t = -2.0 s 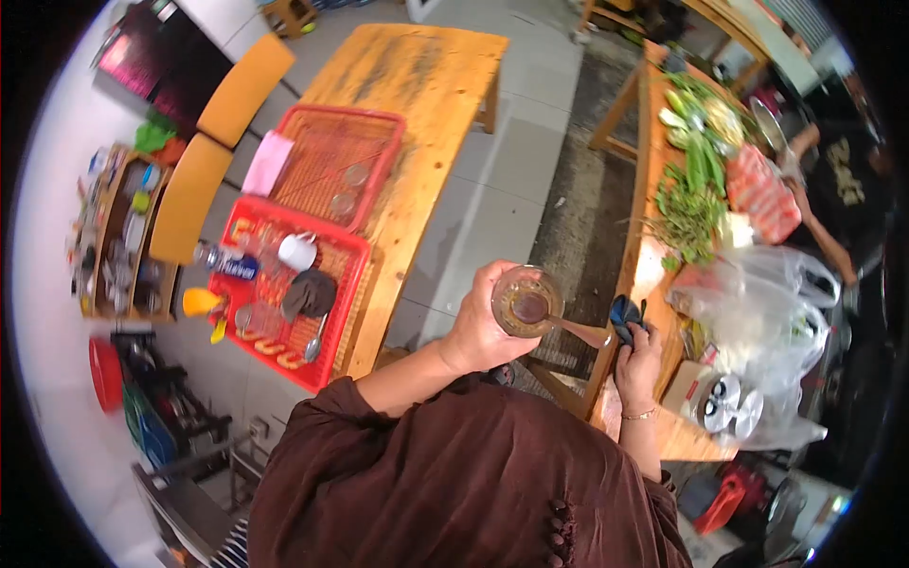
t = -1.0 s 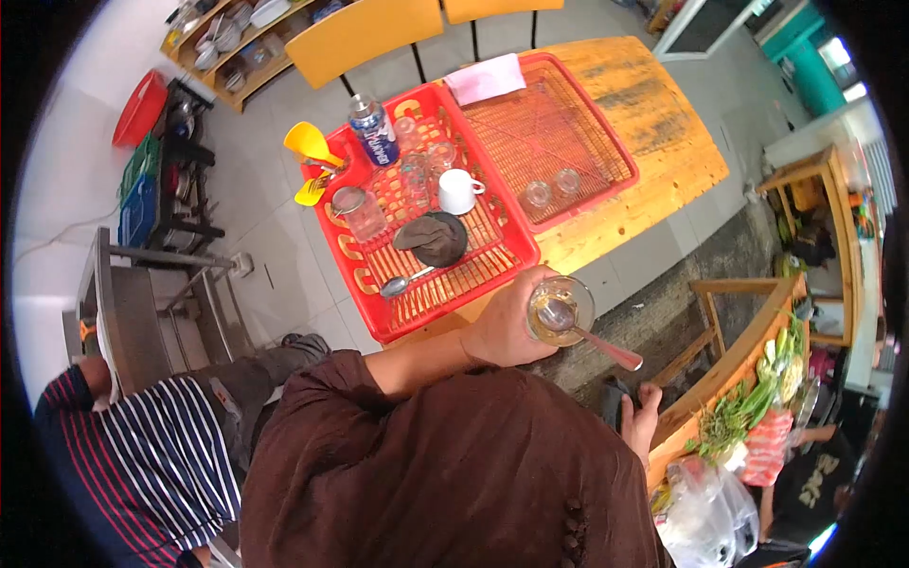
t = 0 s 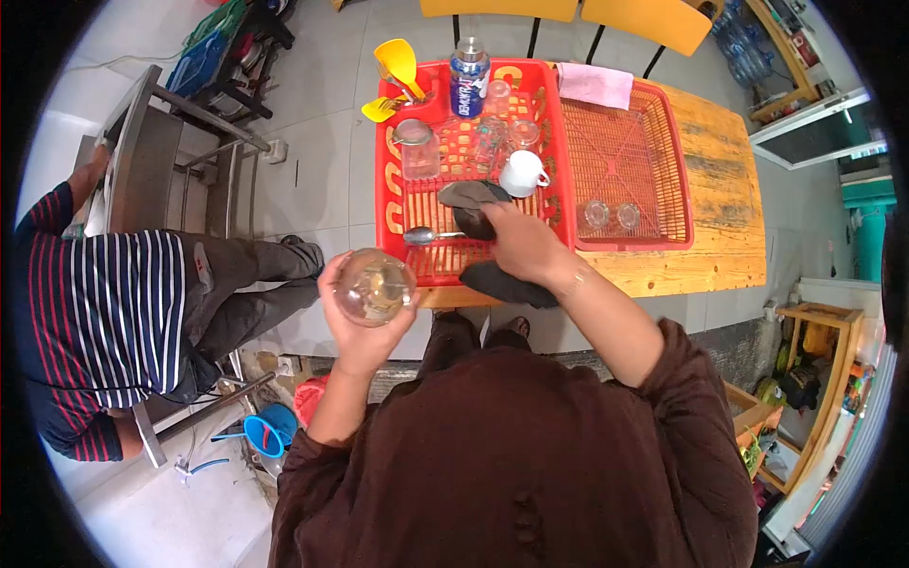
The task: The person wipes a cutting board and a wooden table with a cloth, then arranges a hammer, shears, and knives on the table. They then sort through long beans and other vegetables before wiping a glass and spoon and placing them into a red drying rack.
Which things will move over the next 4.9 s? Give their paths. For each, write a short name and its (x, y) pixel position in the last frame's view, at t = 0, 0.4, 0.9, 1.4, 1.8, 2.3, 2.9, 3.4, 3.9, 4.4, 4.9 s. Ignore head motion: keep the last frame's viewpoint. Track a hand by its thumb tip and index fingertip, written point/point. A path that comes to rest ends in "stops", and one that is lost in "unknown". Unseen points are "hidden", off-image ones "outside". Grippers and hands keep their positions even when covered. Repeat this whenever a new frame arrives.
clear drinking glass: (375, 288) (315, 283) (334, 245) (337, 238) (331, 239) (328, 238) (361, 232) (410, 239) (419, 214) (400, 241) (365, 279)
metal tablespoon: (386, 300) (326, 287) (355, 254) (359, 246) (352, 245) (350, 243) (391, 255) (444, 270) (412, 170) (364, 210) (319, 259)
dark blue-grey cloth: (506, 285) (487, 246) (485, 261) (482, 252) (480, 254) (485, 252) (591, 232) (572, 210) (509, 253) (514, 25) (439, 80)
dark cloth strainer: (477, 206) (483, 204) (485, 211) (487, 206) (495, 206) (497, 212) (547, 216) (518, 206) (475, 164) outside (411, 41)
left hand: (416, 300)/(348, 255) (355, 293)/(292, 253) (374, 261)/(315, 212) (372, 254)/(323, 205) (365, 254)/(319, 208) (362, 253)/(316, 205) (394, 265)/(363, 192) (416, 286)/(428, 201) (442, 254)/(435, 177) (446, 259)/(397, 199) (411, 290)/(334, 231)
right hand: (499, 242)/(489, 207) (464, 204)/(464, 187) (485, 234)/(479, 222) (476, 216)/(475, 208) (472, 223)/(502, 202) (494, 219)/(500, 215) (560, 169)/(538, 166) (557, 128)/(488, 133) (479, 189)/(493, 139) outside (412, 41)/(429, 36)

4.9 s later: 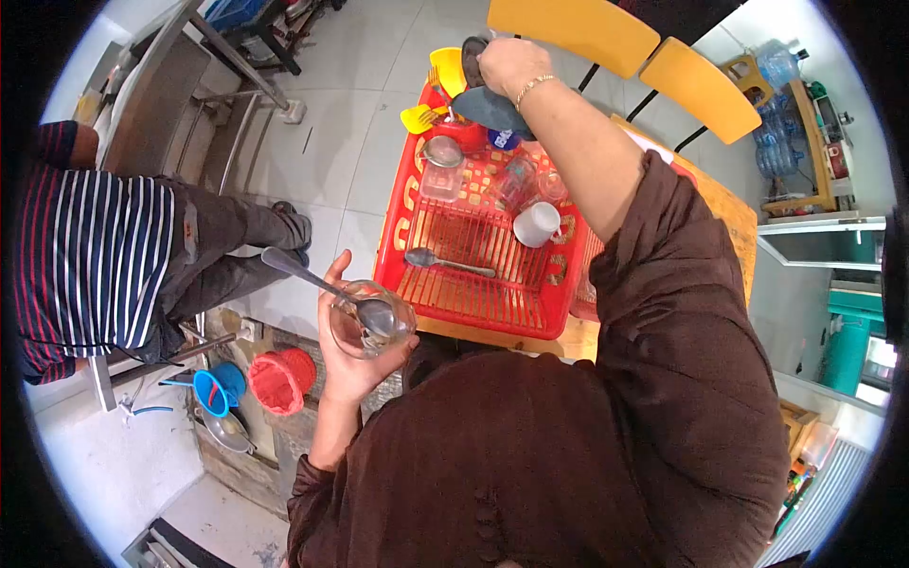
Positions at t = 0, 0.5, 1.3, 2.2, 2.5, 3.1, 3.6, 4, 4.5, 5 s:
clear drinking glass: (371, 319) (332, 302) (300, 291) (300, 268) (289, 267) (300, 257) (353, 250) (389, 263) (394, 291) (433, 295)
metal tablespoon: (327, 287) (290, 271) (261, 260) (264, 233) (254, 235) (263, 221) (316, 208) (352, 222) (353, 251) (397, 252)
dark blue-grey cloth: (491, 111) (497, 304) (491, 257) (415, 176) (423, 144) (488, 88) (541, 295) (528, 268) (527, 266) (566, 351)
dark cloth strainer: (476, 60) (484, 69) (484, 69) (484, 69) (484, 69) (483, 58) (498, 72) stops
long metal spoon: (445, 263) (431, 257) (468, 158) hidden hidden hidden (483, 113) stops
left hand: (414, 339)/(349, 262) (377, 322)/(314, 254) (343, 307)/(282, 241) (341, 288)/(291, 221) (330, 292)/(279, 219) (342, 276)/(291, 202) (392, 277)/(349, 192) (429, 287)/(384, 203) (437, 316)/(385, 235) (472, 323)/(431, 249)
right hand: (478, 61)/(496, 60) (475, 263)/(478, 261) (465, 195)/(467, 184) (401, 118)/(411, 107) (417, 90)/(423, 93) (469, 30)/(490, 25) (533, 239)/(571, 221) (527, 218)/(557, 212) (523, 216)/(555, 210) (546, 287)/(549, 263)

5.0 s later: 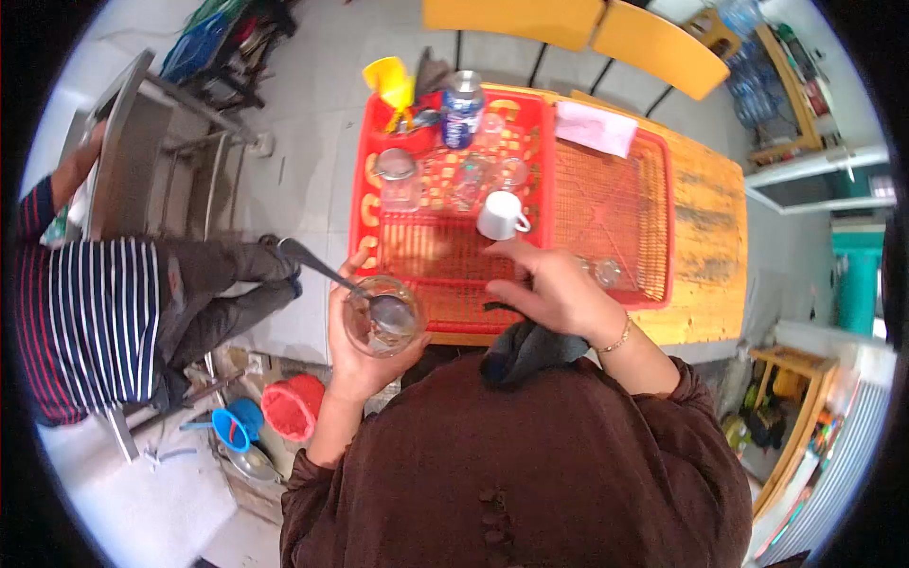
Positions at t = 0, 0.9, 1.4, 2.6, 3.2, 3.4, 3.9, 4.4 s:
clear drinking glass: (382, 315) (503, 306) (726, 337) (816, 327) (825, 305) (828, 290) (826, 220) (819, 140)
metal tablespoon: (341, 280) (494, 245) (747, 298) (824, 305) (827, 289) (829, 277) (824, 206) (813, 128)
dark blue-grey cloth: (528, 352) (585, 416) (655, 425) (769, 392) (811, 353) (831, 321) (833, 248) (831, 157)
left hand: (427, 336)/(372, 271) (519, 347)/(518, 234) (712, 362)/(746, 290) (809, 344)/(824, 306) (820, 319)/(830, 290) (824, 302)/(832, 277) (826, 234)/(826, 209) (819, 152)/(814, 130)
right hand: (497, 289)/(498, 263) (596, 383)/(585, 388) (681, 399)/(659, 400) (775, 375)/(772, 373) (813, 339)/(810, 339) (832, 311)/(829, 305) (832, 235)/(828, 235) (827, 144)/(821, 132)

